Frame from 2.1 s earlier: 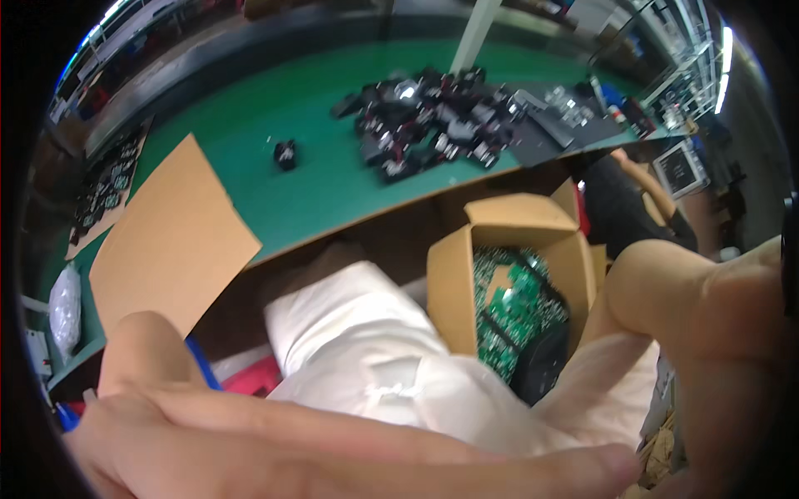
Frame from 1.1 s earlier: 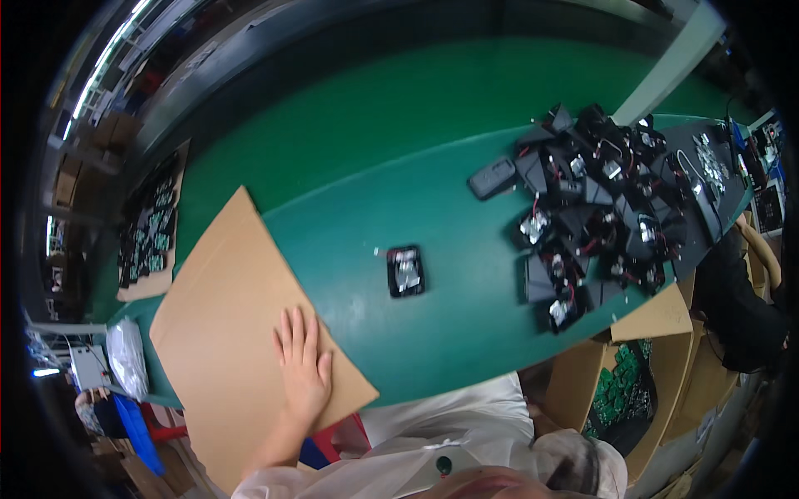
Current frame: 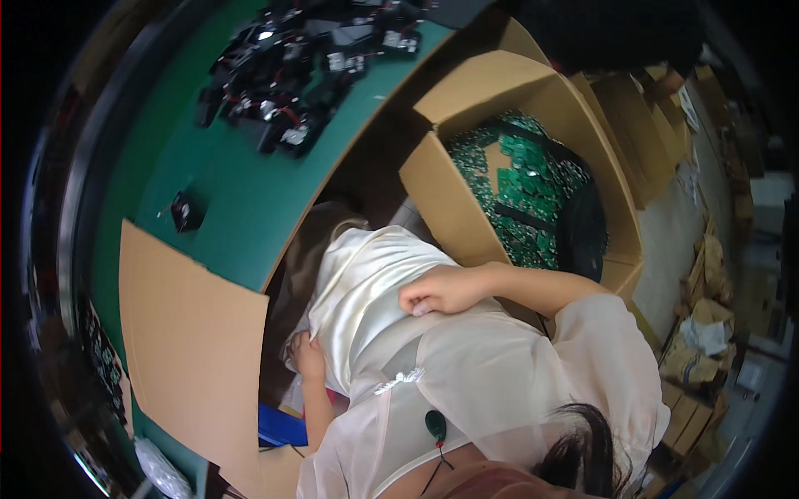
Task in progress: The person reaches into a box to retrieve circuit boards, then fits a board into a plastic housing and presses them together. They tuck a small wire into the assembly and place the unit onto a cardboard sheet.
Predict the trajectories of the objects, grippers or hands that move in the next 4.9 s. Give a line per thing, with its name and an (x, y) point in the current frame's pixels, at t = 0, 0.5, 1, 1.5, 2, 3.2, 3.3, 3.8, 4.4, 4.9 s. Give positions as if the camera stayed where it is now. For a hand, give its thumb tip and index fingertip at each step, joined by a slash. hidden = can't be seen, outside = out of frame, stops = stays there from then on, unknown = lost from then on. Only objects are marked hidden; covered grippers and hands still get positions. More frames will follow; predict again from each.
large brown cardboard sheet: (190, 343) (190, 343) (190, 343) (190, 343) (190, 343) (231, 171) (235, 177) (254, 136) (284, 64) (284, 64)
bunch of green circuit boards: hidden (458, 157) (453, 147) (470, 115) (485, 100) outside outside outside outside outside
black plastic housing: (187, 211) (187, 211) (187, 211) (187, 211) (187, 211) (187, 211) (187, 211) (187, 211) outside outside
left hand: (310, 338)/(300, 327) (313, 332)/(309, 333) (319, 311)/(311, 309) (360, 173)/(359, 158) (396, 125)/(404, 112) (347, 40)/(328, 21) (345, 55)/(318, 40) (377, 27)/(366, 12) outside outside
right hand: (416, 304)/(410, 303) (487, 138)/(497, 137) (447, 153)/(466, 140) (473, 127)/(468, 104) (483, 104)/(483, 86) outside outside outside outside outside

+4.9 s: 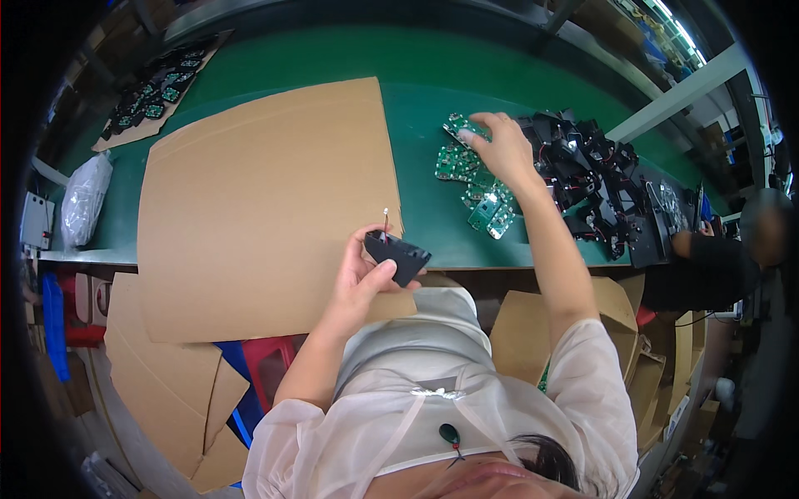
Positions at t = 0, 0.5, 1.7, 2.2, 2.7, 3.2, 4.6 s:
black plastic housing: (397, 256) (439, 253) (528, 255) (525, 249) (542, 254) (543, 263) (558, 246)
green circuit board: hidden (494, 124) (564, 221) (529, 241) (536, 250) (539, 256) (551, 241)
left hand: (390, 255)/(387, 221) (440, 249)/(430, 213) (519, 251)/(518, 227) (511, 248)/(509, 226) (529, 248)/(521, 227) (539, 262)/(539, 241) (547, 245)/(548, 226)
right hand: (465, 133)/(475, 122) (511, 119)/(510, 111) (562, 235)/(561, 221) (555, 263)/(562, 238) (551, 264)/(554, 244) (544, 261)/(548, 249) (559, 256)/(565, 246)

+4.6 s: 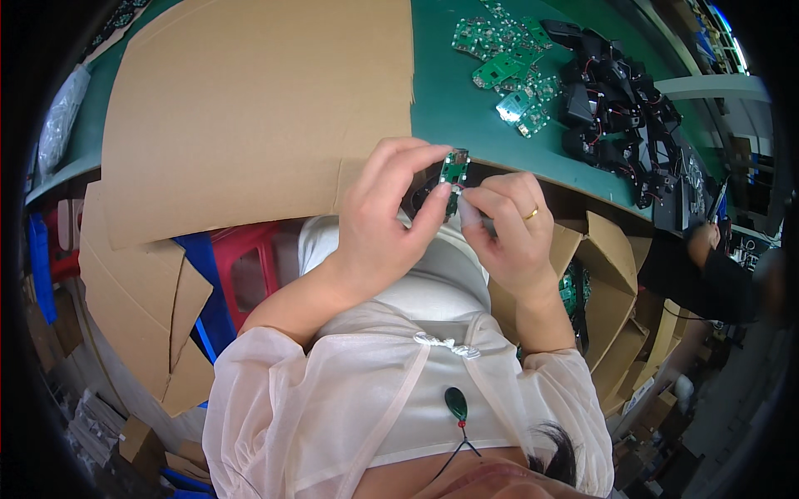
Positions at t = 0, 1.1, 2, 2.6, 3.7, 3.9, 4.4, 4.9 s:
black plastic housing: (432, 191) (456, 180) (464, 169) (490, 171) (486, 169) (496, 171) (512, 175) (530, 158)
green circuit board: (453, 178) (471, 166) (475, 157) (501, 163) (493, 196) (509, 186) (512, 174) (531, 157)
left hand: (442, 185)/(444, 153) (454, 175)/(459, 146) (459, 169)/(462, 138) (472, 178)/(479, 143) (467, 179)/(471, 155) (471, 175)/(474, 154) (480, 176)/(477, 144) (476, 163)/(475, 126)
right hand: (472, 205)/(476, 193) (480, 201)/(479, 183) (481, 174)/(483, 166) (489, 174)/(488, 151) (484, 212)/(482, 193) (491, 202)/(492, 187) (497, 189)/(497, 174) (478, 180)/(494, 132)

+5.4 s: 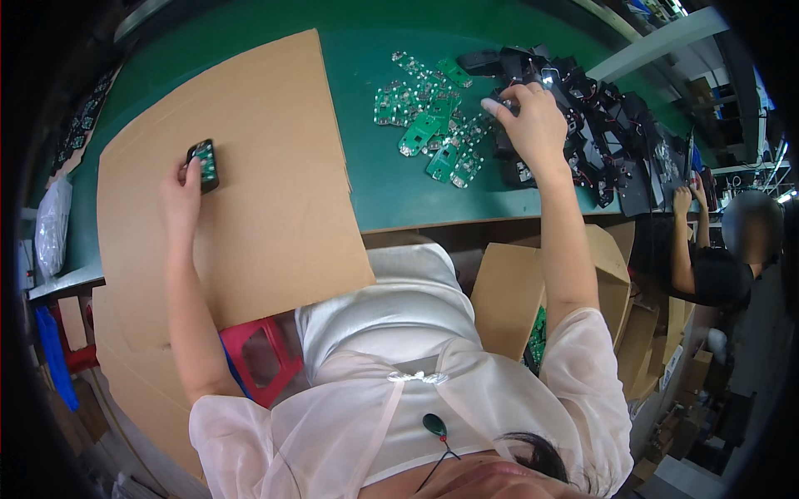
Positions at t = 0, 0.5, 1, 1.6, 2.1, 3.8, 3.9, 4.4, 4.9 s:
black plastic housing: (202, 167) (282, 116) stops
green circuit board: (205, 163) (275, 112) stops
black plastic housing: (509, 107) (421, 168) (441, 216) (466, 190) (496, 183) (547, 190) (547, 192) (564, 184) (564, 195)
green circuit board: hidden hidden (483, 153) (501, 125) (489, 188) (522, 200) (524, 200) (541, 196) (542, 211)
left hand: (198, 158)/(193, 154) (403, 202)/(391, 162) (413, 219)/(421, 203) (439, 196)/(435, 171) (465, 197)/(458, 169) (512, 196)/(506, 172) (515, 198)/(509, 172) (527, 197)/(536, 188) (533, 202)/(531, 189)
right hand: (493, 102)/(509, 96) (444, 209)/(440, 195) (441, 243)/(435, 231) (498, 106)/(489, 91) (504, 193)/(502, 157) (527, 196)/(530, 184) (529, 193)/(532, 183) (547, 202)/(546, 189) (536, 204)/(545, 192)

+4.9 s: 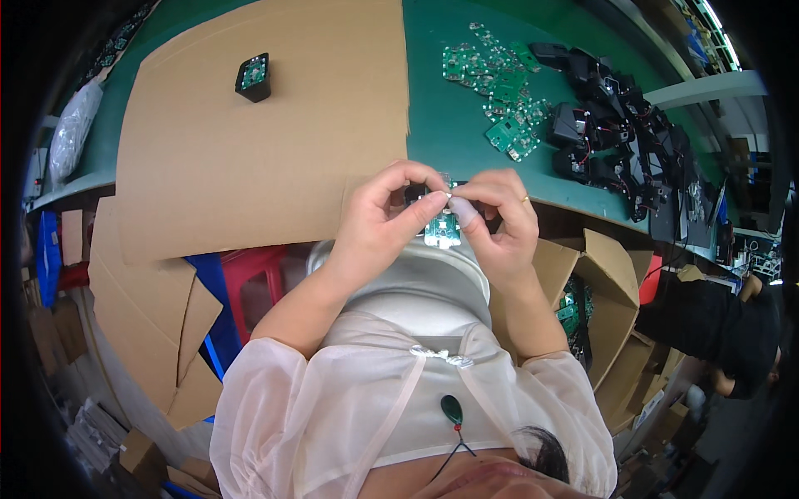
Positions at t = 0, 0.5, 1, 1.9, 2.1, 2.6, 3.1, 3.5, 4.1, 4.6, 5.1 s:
black plastic housing: (424, 197) (442, 194) (445, 193) (464, 184) (458, 179) (458, 200) (464, 200) (472, 197) (447, 166) (360, 73) (433, 52)
green circuit board: (442, 217) (444, 199) (451, 197) (472, 191) (466, 185) (463, 231) (487, 205) (478, 195) (453, 164) (368, 71) (437, 48)
black plastic housing: (549, 55) (549, 55) (549, 55) (549, 55) (549, 55) (549, 55) (549, 55) (549, 55) (549, 55) (583, 68) (552, 78)
left hand: (441, 204)/(443, 187) (431, 203)/(433, 165) (441, 201)/(445, 165) (485, 194)/(483, 157) (490, 192)/(482, 154) (491, 199)/(491, 173) (497, 195)/(490, 178) (503, 203)/(495, 168) (499, 155)/(492, 124) (406, 47)/(385, 43) (536, 117)/(511, 72)
right hand: (455, 207)/(462, 194) (466, 223)/(467, 210) (472, 221)/(473, 206) (503, 192)/(503, 158) (499, 186)/(507, 152) (510, 236)/(516, 213) (521, 216)/(530, 205) (514, 207)/(517, 192) (495, 174)/(515, 125) (598, 75)/(591, 51) (582, 98)/(571, 77)

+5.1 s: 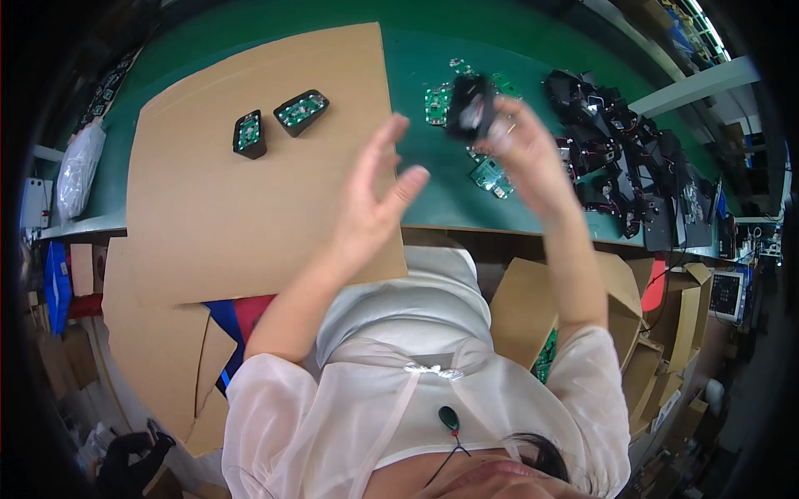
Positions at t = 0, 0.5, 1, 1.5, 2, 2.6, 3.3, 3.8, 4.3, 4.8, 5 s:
black plastic housing: (469, 107) (452, 219) (470, 219) (500, 189) (549, 203) (556, 201) (572, 202) (588, 214) (594, 222) stops
green circuit board: hidden (502, 83) (519, 78) (539, 71) (574, 193) (592, 192) (589, 205) (606, 223) (618, 229) (619, 232) (618, 224)
left hand: (422, 167)/(399, 120) (450, 233)/(442, 197) (469, 232)/(463, 200) (497, 192)/(495, 174) (547, 197)/(539, 178) (559, 202)/(546, 181) (579, 202)/(565, 180) (584, 213)/(593, 195) (599, 221)/(603, 212) (598, 225)/(600, 214) (601, 219)/(596, 198)
right hand: (492, 126)/(488, 101) (468, 227)/(471, 206) (525, 80)/(534, 73) (545, 81)/(553, 70) (584, 206)/(594, 183) (597, 200)/(603, 185) (587, 214)/(593, 195) (595, 217)/(602, 209) (603, 224)/(610, 215) (608, 221)/(617, 218) (612, 227)/(623, 224)

